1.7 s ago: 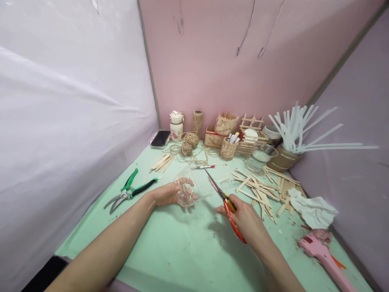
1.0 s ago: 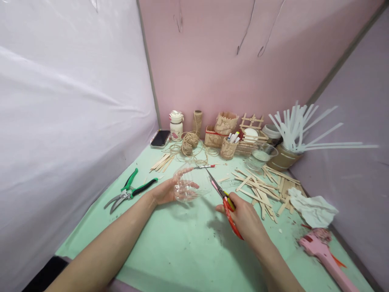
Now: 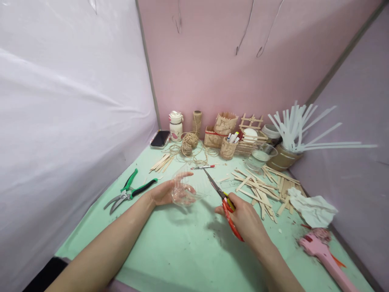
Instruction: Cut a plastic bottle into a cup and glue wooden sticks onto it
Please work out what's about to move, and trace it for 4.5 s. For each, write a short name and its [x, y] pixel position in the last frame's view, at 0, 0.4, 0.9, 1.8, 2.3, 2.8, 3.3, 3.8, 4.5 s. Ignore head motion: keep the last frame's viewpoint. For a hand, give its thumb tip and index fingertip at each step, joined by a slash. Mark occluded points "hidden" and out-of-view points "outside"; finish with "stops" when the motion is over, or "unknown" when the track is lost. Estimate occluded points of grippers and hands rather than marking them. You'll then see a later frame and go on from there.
clear plastic bottle-bottom cup: [182, 191] [181, 188] [188, 176] [186, 182] [180, 179] [178, 181] [178, 181] [179, 183] [182, 188]
left hand: [179, 180]/[192, 175] [171, 175]/[192, 172] [186, 194]/[189, 164] [178, 183]/[192, 168] [171, 173]/[187, 163] [169, 175]/[189, 166] [168, 173]/[190, 167] [170, 176]/[191, 169] [175, 181]/[193, 173]
right hand: [218, 206]/[233, 211] [222, 204]/[233, 211] [221, 201]/[236, 209] [225, 203]/[238, 209] [222, 204]/[234, 210] [218, 206]/[233, 210] stops

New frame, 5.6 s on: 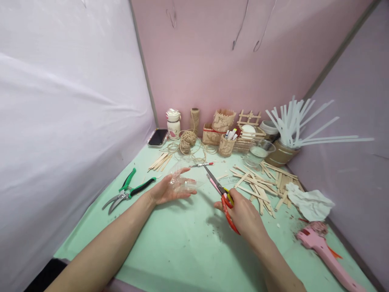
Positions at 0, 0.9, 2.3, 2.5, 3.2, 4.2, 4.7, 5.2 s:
clear plastic bottle-bottom cup: [182, 181] [178, 177] [179, 180] [179, 180] [179, 180] [178, 182] [179, 182] [171, 163]
left hand: [173, 174]/[190, 169] [166, 174]/[189, 167] [182, 189]/[190, 172] [178, 184]/[189, 173] [174, 182]/[188, 176] [175, 183]/[189, 179] [175, 184]/[191, 179] [166, 166]/[179, 163]

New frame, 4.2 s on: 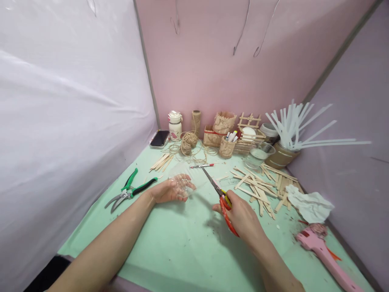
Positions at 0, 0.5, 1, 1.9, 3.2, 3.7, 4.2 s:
clear plastic bottle-bottom cup: [180, 182] [180, 181] [172, 163] [175, 158] [177, 157] [177, 160] [178, 160]
scissors with red and yellow handles: [222, 195] [222, 196] [224, 195] [203, 148] [194, 149] [197, 147] hidden
left hand: [176, 183]/[190, 179] [177, 184]/[192, 179] [168, 166]/[181, 163] [164, 159]/[182, 163] [166, 161]/[179, 164] [173, 164]/[178, 164] [174, 164]/[175, 163]
right hand: [220, 204]/[229, 207] [221, 201]/[231, 208] [216, 200]/[231, 207] [187, 152]/[195, 152] [183, 153]/[189, 157] [185, 150]/[191, 155] unknown

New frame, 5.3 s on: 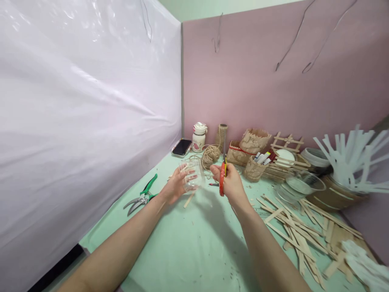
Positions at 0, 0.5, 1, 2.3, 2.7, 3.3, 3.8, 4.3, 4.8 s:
clear plastic bottle-bottom cup: [194, 174] [190, 175] [190, 176] [196, 183] [207, 211] [215, 243] [212, 217] stops
scissors with red and yellow handles: [224, 166] [215, 167] [215, 169] [218, 169] [236, 187] [234, 201] stops
flat wooden craft stick: [189, 200] [189, 200] [189, 200] [189, 200] [189, 200] [189, 200] [201, 174] [213, 246] [205, 239]
left hand: [186, 171]/[189, 164] [197, 182]/[180, 162] [194, 179]/[181, 161] [193, 183]/[194, 169] [203, 221]/[209, 193] [209, 265]/[224, 222] [210, 238]/[217, 204] [211, 231]/[214, 192] [213, 237]/[214, 192]
right hand: [210, 166]/[215, 167] [198, 176]/[207, 167] [199, 174]/[209, 166] [204, 172]/[212, 169] [235, 191]/[241, 193] [211, 190]/[207, 187] [213, 173]/[213, 175] [235, 217]/[232, 223] [218, 222]/[215, 223]

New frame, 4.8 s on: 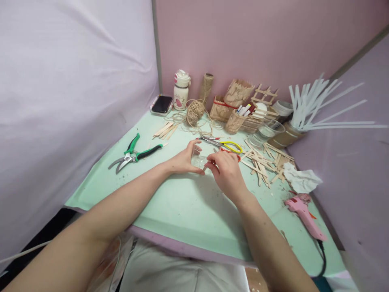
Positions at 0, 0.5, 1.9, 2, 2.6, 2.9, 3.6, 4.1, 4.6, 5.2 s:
flat wooden craft stick: [205, 168] [207, 167] [235, 153] [237, 153] [212, 175] [212, 174] [215, 172] [214, 171] [215, 173] [221, 171]
left hand: [204, 174]/[201, 142] [206, 173]/[202, 143] [194, 176]/[202, 139] [198, 178]/[205, 138] [205, 176]/[206, 139] [203, 173]/[206, 141] [212, 178]/[208, 141] [212, 176]/[208, 142] stops
right hand: [209, 161]/[206, 163] [211, 161]/[209, 161] [232, 157]/[232, 159] [240, 155]/[240, 155] [219, 168]/[216, 169] [218, 167]/[216, 167] [220, 164]/[216, 165] [218, 164]/[214, 164] [216, 165]/[214, 164] [217, 165]/[217, 159]

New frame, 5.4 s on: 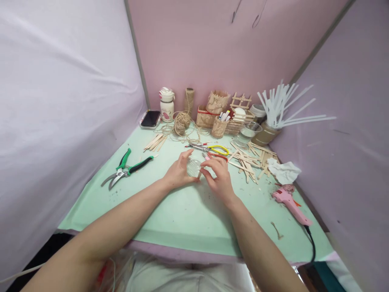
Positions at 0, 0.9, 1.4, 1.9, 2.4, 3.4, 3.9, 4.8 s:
clear plastic bottle-bottom cup: [194, 166] [197, 169] [198, 177] [198, 177] [194, 175] [206, 169] [195, 171] [195, 169]
flat wooden craft stick: [200, 173] [212, 180] [205, 192] [195, 185] [180, 166] [175, 171] [174, 172] hidden
left hand: [200, 182]/[193, 149] [197, 182]/[190, 147] [206, 196]/[205, 189] [197, 193]/[197, 190] [186, 174]/[187, 169] [177, 166]/[179, 163] [177, 168]/[177, 164] [239, 178]/[240, 179]
right hand: [203, 168]/[200, 168] [219, 160]/[217, 164] [214, 183]/[211, 185] [213, 175]/[219, 160] [199, 183]/[206, 152] [207, 164]/[207, 152] [192, 186]/[207, 150] unknown

